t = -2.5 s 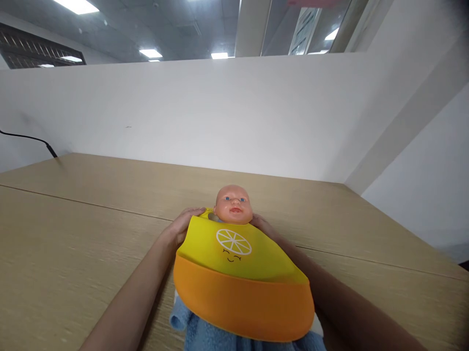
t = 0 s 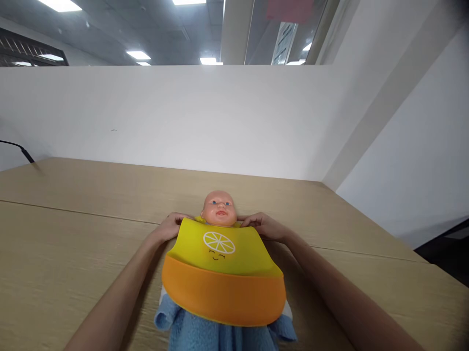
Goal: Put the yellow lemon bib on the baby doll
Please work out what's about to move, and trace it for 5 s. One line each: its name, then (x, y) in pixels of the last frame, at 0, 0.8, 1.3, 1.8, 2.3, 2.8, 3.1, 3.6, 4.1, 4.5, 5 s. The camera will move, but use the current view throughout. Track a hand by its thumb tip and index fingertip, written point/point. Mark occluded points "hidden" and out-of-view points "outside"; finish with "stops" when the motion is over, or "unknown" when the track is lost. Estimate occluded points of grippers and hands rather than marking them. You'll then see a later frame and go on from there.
yellow lemon bib with orange pocket: (221, 269) (220, 265) (219, 263) (215, 252) (221, 258) stops
baby doll in blue outfit: (223, 310) (223, 310) (223, 310) (223, 310) (223, 310) (222, 325) (221, 321) (222, 321) (227, 322) (228, 319) (226, 314)
right hand: (246, 231)/(240, 232) (241, 232)/(239, 226) (244, 224)/(242, 224) (243, 225)/(239, 222) (282, 277)/(276, 268) (269, 323)/(266, 290) (276, 318)/(265, 287) (274, 318)/(265, 285) (277, 310)/(267, 281) (277, 311)/(267, 279) (272, 305)/(266, 279)

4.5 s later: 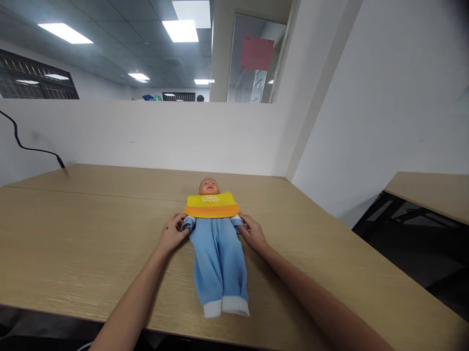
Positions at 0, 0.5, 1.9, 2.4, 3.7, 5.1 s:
left hand: (187, 227)/(190, 219) (188, 224)/(189, 219) (189, 223)/(188, 221) (189, 223)/(188, 221) (206, 308)/(205, 302) (193, 202)/(191, 198)
right hand: (238, 224)/(235, 216) (236, 224)/(235, 216) (235, 222)/(239, 222) (237, 222)/(239, 222) (250, 307)/(242, 291) (232, 200)/(234, 195)

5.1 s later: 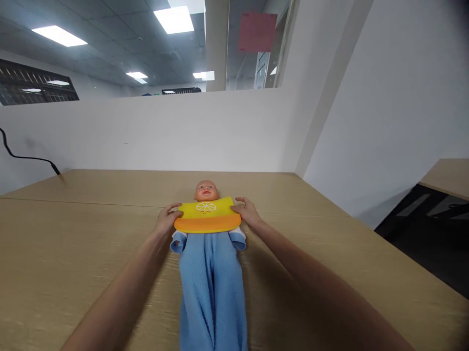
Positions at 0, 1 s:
left hand: (184, 212)/(182, 206) (187, 193)/(193, 196)
right hand: (231, 206)/(235, 200) (220, 195)/(220, 200)

